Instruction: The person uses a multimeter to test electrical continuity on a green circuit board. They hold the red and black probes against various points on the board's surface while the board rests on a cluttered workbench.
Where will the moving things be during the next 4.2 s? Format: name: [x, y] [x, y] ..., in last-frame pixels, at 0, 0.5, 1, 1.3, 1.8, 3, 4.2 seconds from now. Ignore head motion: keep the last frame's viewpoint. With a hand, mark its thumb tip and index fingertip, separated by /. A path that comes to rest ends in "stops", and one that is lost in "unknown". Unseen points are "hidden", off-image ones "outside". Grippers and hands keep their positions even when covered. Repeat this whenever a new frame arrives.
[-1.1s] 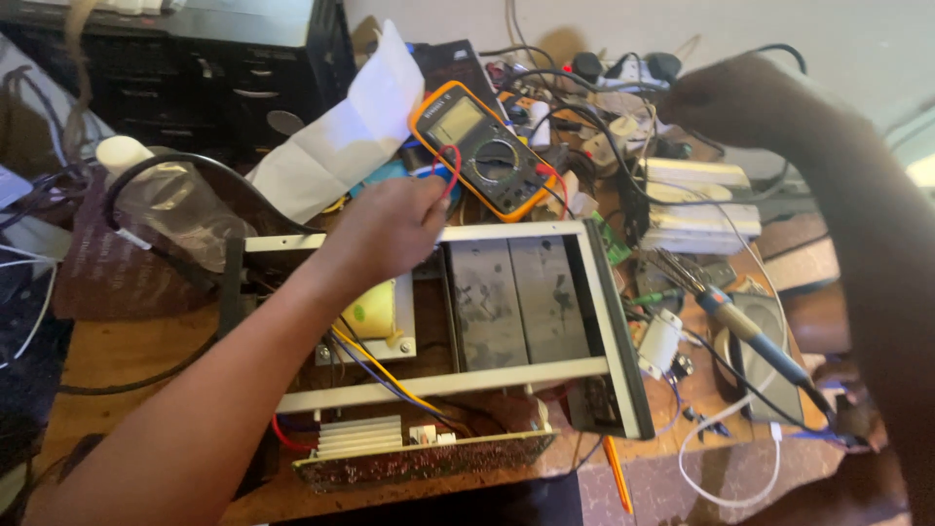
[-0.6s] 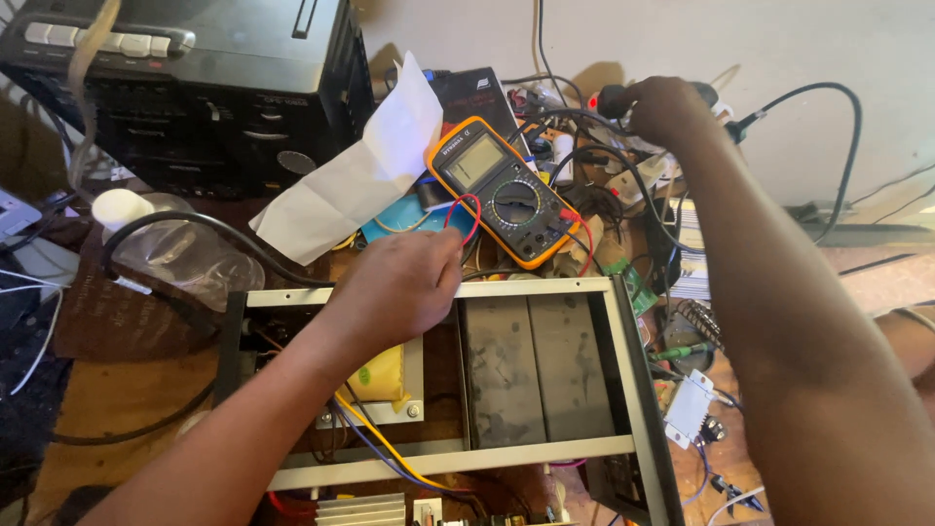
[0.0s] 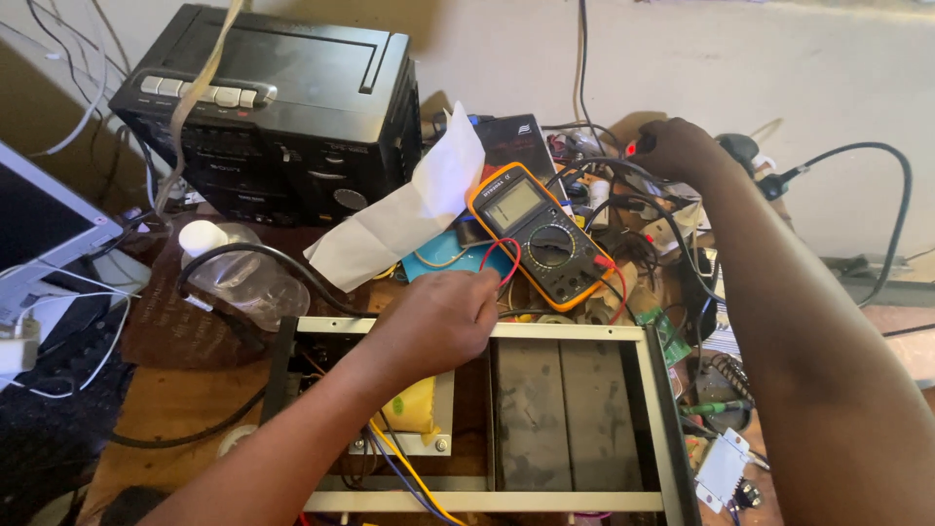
right hand: [630, 159]/[639, 132] [632, 158]/[662, 147] [636, 160]/[659, 152] [640, 160]/[658, 164] [749, 132]/[745, 129] [626, 211]/[626, 211] [743, 248]/[724, 231]

